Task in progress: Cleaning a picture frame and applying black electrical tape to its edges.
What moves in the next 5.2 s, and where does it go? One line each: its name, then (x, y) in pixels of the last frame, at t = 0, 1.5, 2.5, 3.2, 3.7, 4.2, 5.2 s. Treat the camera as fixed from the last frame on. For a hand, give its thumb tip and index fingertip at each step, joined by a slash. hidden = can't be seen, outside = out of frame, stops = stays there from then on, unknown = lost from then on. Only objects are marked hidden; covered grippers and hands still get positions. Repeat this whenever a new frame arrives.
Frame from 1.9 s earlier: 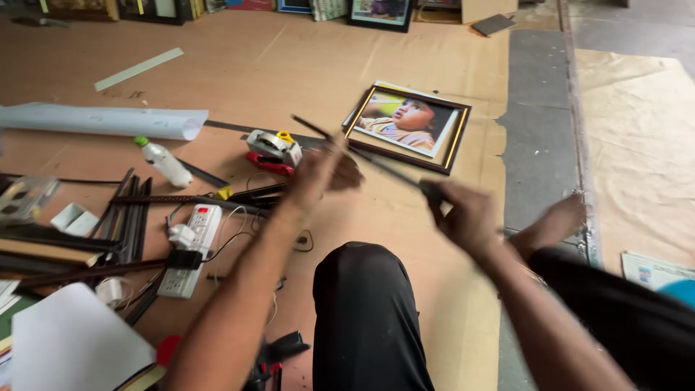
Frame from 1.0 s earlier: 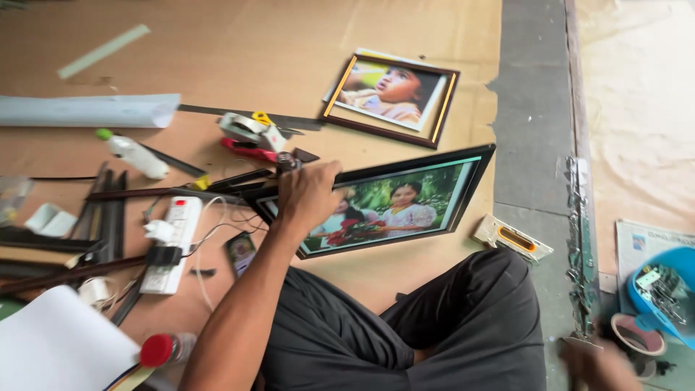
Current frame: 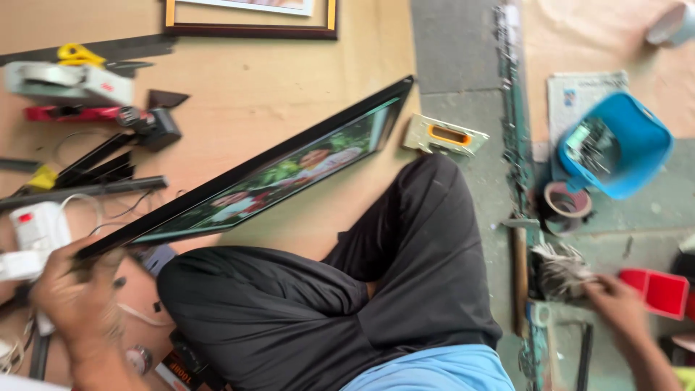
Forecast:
black picture frame with photo of two women: (266, 174) (264, 207) (231, 244) (208, 266) (170, 248) (242, 219) (266, 216)
striped cleaning cloth: (563, 272) (390, 134) (380, 213) (2, 304) (375, 206) (254, 214) (521, 308)
left hand: (117, 249)/(96, 243) (136, 282)/(121, 267) (59, 286)/(51, 278) outside outside (58, 283)/(73, 281) (173, 254)/(136, 262)
right hand: (588, 282)/(595, 281) (412, 129)/(402, 108) (417, 198)/(407, 178) (62, 285)/(69, 234) (376, 205)/(377, 190) (285, 196)/(295, 140) (526, 318)/(537, 320)

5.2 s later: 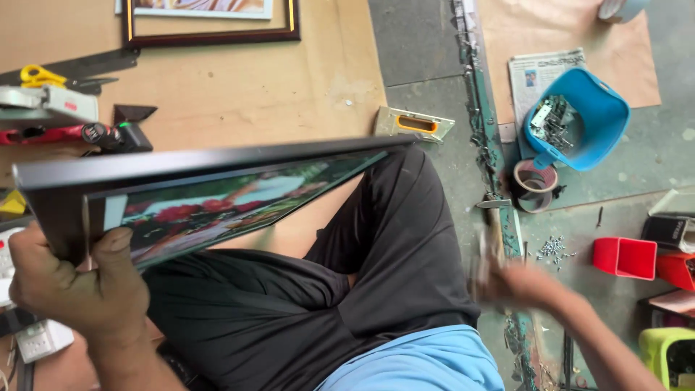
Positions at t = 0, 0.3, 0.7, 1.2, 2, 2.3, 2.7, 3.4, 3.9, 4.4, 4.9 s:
black picture frame with photo of two women: (223, 195) (234, 158) (234, 214) (228, 216) (225, 213) (226, 215) (231, 217) (222, 231) (217, 235) (230, 235) (269, 202)
striped cleaning cloth: (483, 266) (514, 332) (514, 332) (514, 332) (514, 332) (514, 332) (514, 332) (514, 332) (514, 332) hidden hidden
narrow black tape roll: (533, 198) (533, 198) (533, 198) (533, 198) (533, 198) (533, 198) (533, 198) (476, 156) (443, 156) (418, 206) (383, 240)
wide dark tape roll with pink core: (534, 178) (534, 178) (534, 178) (534, 178) (534, 178) (529, 178) (587, 180) (579, 183) stops
blue plastic tub of metal hardware: (577, 119) (577, 119) (577, 119) (577, 119) (562, 102) (555, 96) stops
left hand: (126, 239)/(88, 251) (156, 224)/(120, 235) (250, 210)/(225, 202) (260, 212)/(237, 199) (253, 210)/(229, 204) (254, 209)/(228, 203) (251, 214)/(237, 199) (251, 224)/(231, 216) (242, 230)/(216, 227) (248, 236)/(224, 228) (274, 265)/(262, 247)
right hand: (490, 276)/(500, 277) (534, 235)/(538, 229) (537, 208)/(550, 197) (598, 152)/(614, 160) (570, 142)/(566, 142) (562, 151)/(569, 163) (600, 185)/(599, 188) (469, 181)/(468, 171) (420, 165)/(429, 159) (464, 199)/(429, 223) (420, 205)/(403, 250)

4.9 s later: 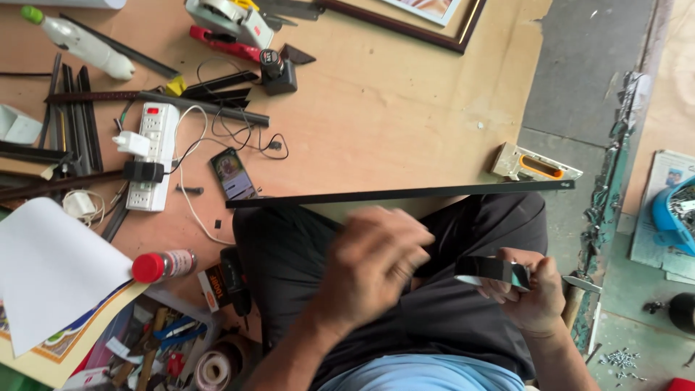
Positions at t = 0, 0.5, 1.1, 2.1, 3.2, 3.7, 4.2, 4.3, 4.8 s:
narrow black tape roll: (492, 273) (469, 257) (471, 284) (460, 271) (402, 243) (392, 246) (383, 250) (370, 252) (353, 282)
left hand: (427, 249)/(419, 229) (455, 279)/(456, 264) (459, 304)/(471, 295) (442, 302)/(467, 291) (414, 274)/(418, 250) (410, 275)/(411, 251) (393, 275)/(400, 249) (386, 277)/(391, 263) (325, 271)/(310, 271)
right hand: (557, 259)/(510, 291) (475, 257)/(463, 238) (502, 247)/(490, 281) (484, 235)/(468, 242) (433, 292)/(438, 286) (424, 269)/(429, 256) (419, 293)/(422, 289) (413, 291)/(416, 284) (380, 305)/(375, 267)

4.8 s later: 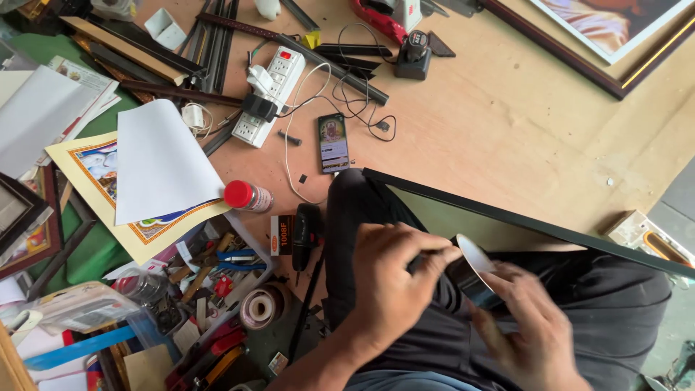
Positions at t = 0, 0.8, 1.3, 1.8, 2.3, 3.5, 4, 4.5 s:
black picture frame with photo of two women: (527, 223) (527, 223) (527, 223) (527, 223) (526, 219) (546, 220) (546, 220) (580, 232)
narrow black tape roll: (478, 272) (620, 230) (590, 228) (577, 232) (582, 230) (568, 224) outside outside
left hand: (459, 250)/(445, 244) (374, 158)/(374, 163) (373, 160)/(372, 161) (371, 160)/(373, 162) (369, 164)/(388, 167) (385, 171)/(297, 155) (471, 234)/(458, 174) (473, 229)/(455, 176)
right hand: (475, 306)/(488, 268) (590, 248)/(584, 227) (569, 252)/(528, 220) (565, 254)/(518, 217) (570, 258)/(523, 221) (558, 251)/(514, 212) unknown

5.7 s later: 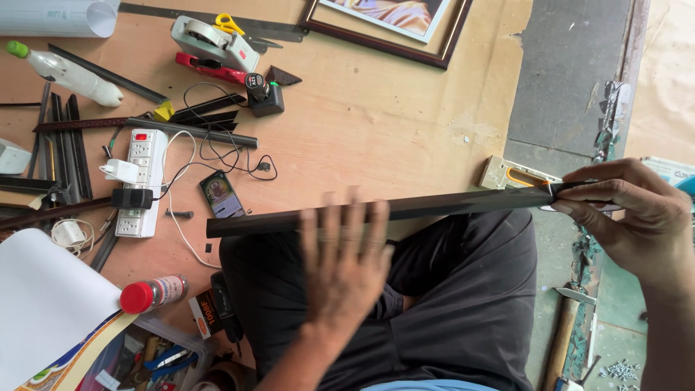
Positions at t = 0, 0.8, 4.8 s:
narrow black tape roll: (583, 195) (599, 199) hidden
left hand: (392, 247)/(377, 204) (409, 245)/(400, 210) (210, 320)/(168, 287)
right hand: (561, 205)/(563, 189) (580, 209)/(579, 193) unknown

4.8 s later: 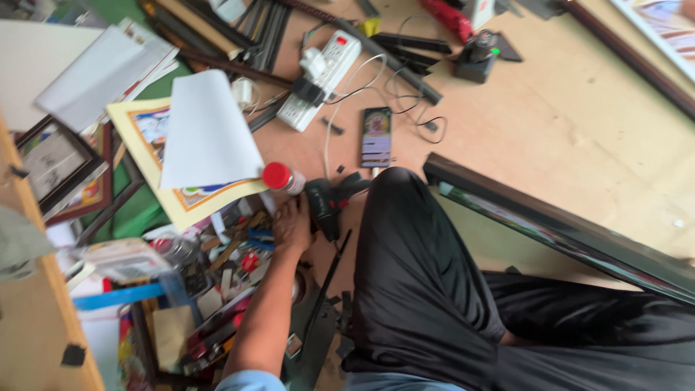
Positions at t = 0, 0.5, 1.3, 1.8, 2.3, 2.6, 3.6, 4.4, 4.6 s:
black picture frame with photo of two women: hidden hidden (588, 265) (611, 258) (617, 260) (619, 259) (624, 259) (611, 255) (616, 255)
left hand: (315, 236)/(300, 190) (424, 167)/(418, 146) (433, 170)/(433, 184) (435, 158)/(436, 179) (430, 156)/(429, 180) (429, 155)/(428, 177) (432, 148)/(431, 168) (427, 142)/(462, 128) (428, 145)/(463, 126)

